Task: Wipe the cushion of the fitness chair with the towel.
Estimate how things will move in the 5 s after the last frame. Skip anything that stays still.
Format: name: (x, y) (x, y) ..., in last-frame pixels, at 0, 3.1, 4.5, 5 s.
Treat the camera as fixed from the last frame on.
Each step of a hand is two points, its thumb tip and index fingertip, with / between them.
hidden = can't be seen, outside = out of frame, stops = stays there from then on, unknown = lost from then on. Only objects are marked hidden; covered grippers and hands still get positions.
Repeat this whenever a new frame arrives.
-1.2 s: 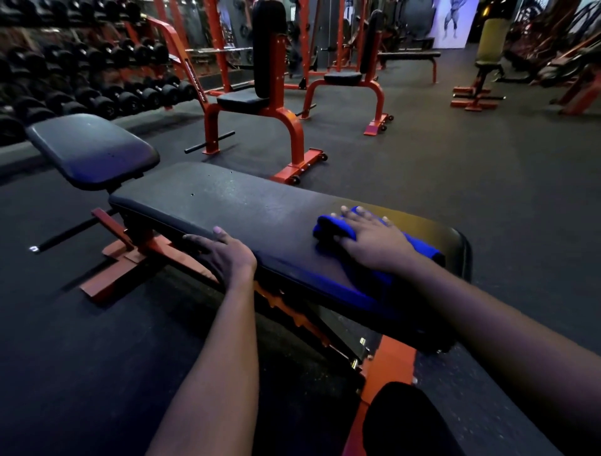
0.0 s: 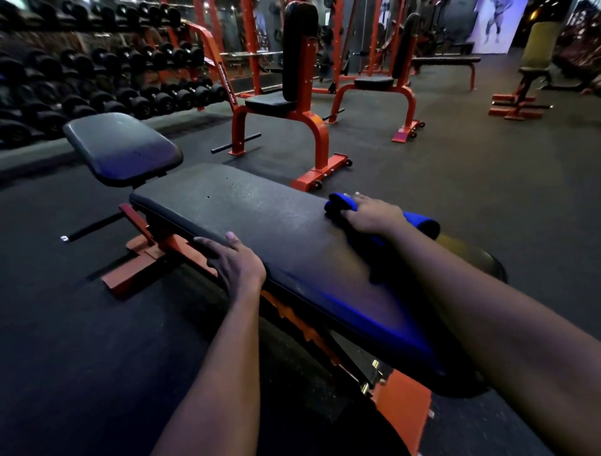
blue towel: (381, 218) (359, 218) (310, 261) (319, 235)
left hand: (226, 235)/(194, 240) (203, 220)/(196, 211) (177, 210)/(156, 213) (179, 217)/(169, 218)
right hand: (344, 211)/(346, 192) (319, 207)/(331, 193) (270, 277)/(254, 242) unknown

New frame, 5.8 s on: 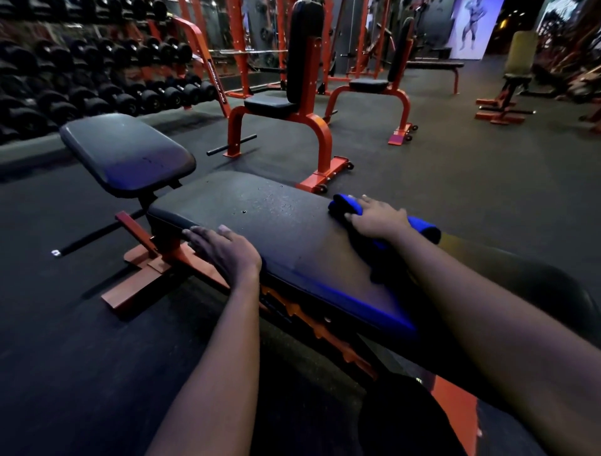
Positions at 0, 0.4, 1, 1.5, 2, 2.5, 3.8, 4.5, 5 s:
blue towel: (385, 222) (380, 216) (360, 216) (353, 217) (336, 234) (317, 254) (346, 224) (332, 221) (343, 209)
left hand: (216, 229)/(191, 231) (217, 230)/(192, 230) (216, 230)/(191, 230) (216, 230)/(192, 230) (219, 230)/(193, 227) (207, 236)/(185, 227) (206, 237)/(182, 225) (182, 206)/(159, 211) (182, 206)/(159, 211)
right hand: (345, 215)/(349, 197) (346, 211)/(347, 195) (322, 216)/(321, 196) (320, 222)/(316, 200) (303, 243)/(291, 218) (284, 267)/(259, 239) (307, 229)/(305, 202) (297, 223)/(291, 199) (309, 208)/(309, 186)

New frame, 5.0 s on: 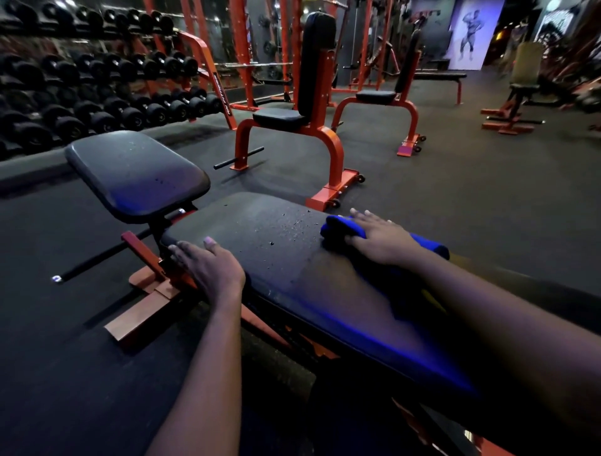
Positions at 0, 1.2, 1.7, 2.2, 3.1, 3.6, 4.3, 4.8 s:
blue towel: (385, 241) (357, 233) (348, 222) (340, 228) (327, 264) (321, 273) (291, 261) (285, 266)
left hand: (202, 239)/(175, 244) (203, 240)/(175, 243) (198, 243)/(174, 247) (199, 244)/(176, 249) (198, 249)/(181, 241) (188, 252)/(185, 239) (168, 248)/(185, 240) (164, 252)/(181, 240)
right hand: (346, 239)/(344, 214) (327, 239)/(319, 214) (319, 220)/(315, 200) (305, 228)/(305, 206) (287, 278)/(274, 246) (278, 285)/(265, 253) (243, 275)/(240, 241) (239, 284)/(231, 246)

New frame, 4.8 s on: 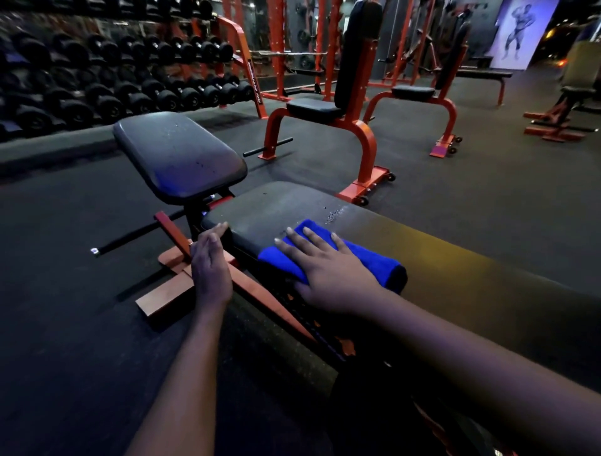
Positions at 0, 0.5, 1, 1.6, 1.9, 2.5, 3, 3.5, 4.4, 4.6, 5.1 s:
blue towel: (332, 261) (336, 263) (345, 252) (382, 239) (361, 218) (357, 275) (374, 235) (356, 284) (343, 266) (333, 264) (330, 266)
left hand: (210, 236)/(225, 226) (218, 222)/(211, 213) (222, 221)/(206, 215) (222, 218)/(203, 215) (223, 218)/(204, 215) (233, 200)/(237, 201) (320, 194)/(324, 190) (278, 222)/(271, 231) (228, 230)/(225, 226) stops
right hand: (285, 276)/(278, 237) (294, 280)/(281, 241) (310, 261)/(293, 230) (346, 251)/(331, 223) (322, 222)/(321, 200) (319, 308)/(308, 254) (376, 190)/(378, 176) (314, 253)/(320, 219) (292, 265)/(276, 238) (284, 262)/(265, 242) (279, 263)/(260, 243)

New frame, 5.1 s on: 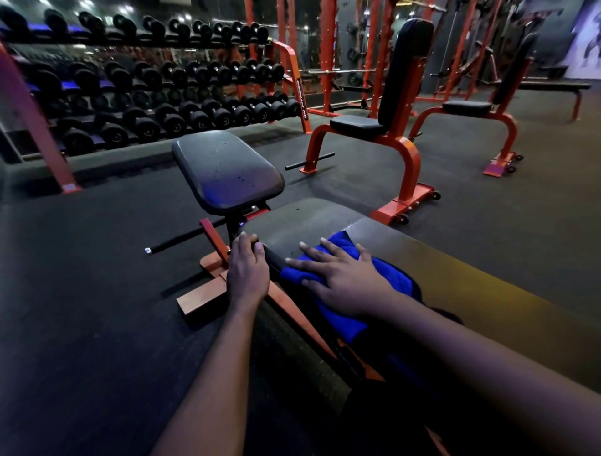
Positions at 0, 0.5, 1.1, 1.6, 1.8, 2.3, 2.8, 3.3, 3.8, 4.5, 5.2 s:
blue towel: (351, 286) (392, 243) (380, 262) (383, 256) (369, 273) (378, 244) (370, 229) (356, 219) (352, 219) (325, 224) (321, 270)
left hand: (257, 242)/(255, 238) (253, 230)/(245, 227) (252, 233)/(238, 226) (253, 232)/(239, 225) (253, 232)/(239, 225) (253, 231)/(238, 225) (252, 233)/(238, 226) (252, 233)/(237, 225) (252, 233)/(237, 225) (237, 232)/(239, 225) (229, 235)/(238, 228)
right hand: (301, 278)/(285, 256) (355, 230)/(352, 213) (335, 251)/(332, 225) (340, 247)/(333, 226) (333, 264)/(316, 242) (345, 235)/(335, 216) (348, 220)/(339, 204) (335, 210)/(326, 199) (332, 210)/(325, 199) (294, 219)/(287, 210) (281, 271)/(264, 253)

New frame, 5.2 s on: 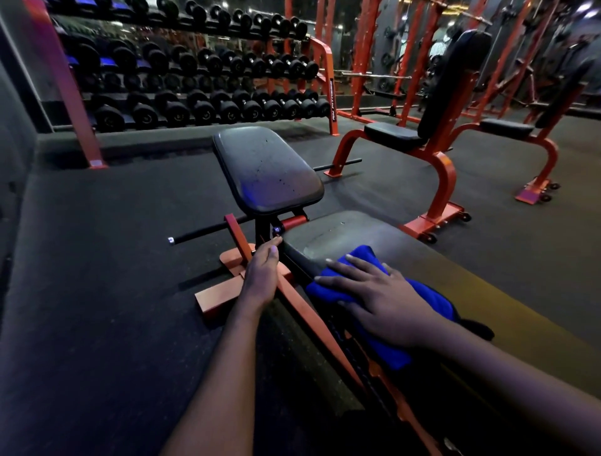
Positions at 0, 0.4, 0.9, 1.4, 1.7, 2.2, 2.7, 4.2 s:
blue towel: (383, 305) (343, 263) (329, 236) (329, 246) (328, 248) (313, 245) (333, 264) (321, 253)
left hand: (274, 246)/(282, 238) (257, 253)/(263, 249) (260, 258)/(262, 248) (274, 230)/(277, 226) (369, 229)/(325, 223) (326, 236)/(309, 225) (371, 262)/(329, 244) (354, 249)/(327, 227)
right hand: (338, 300)/(317, 275) (300, 257)/(296, 232) (290, 228)/(288, 221) (357, 194)/(349, 200) (436, 240)/(444, 252) (441, 242)/(447, 254) (446, 244)/(449, 255) (451, 243)/(451, 255)

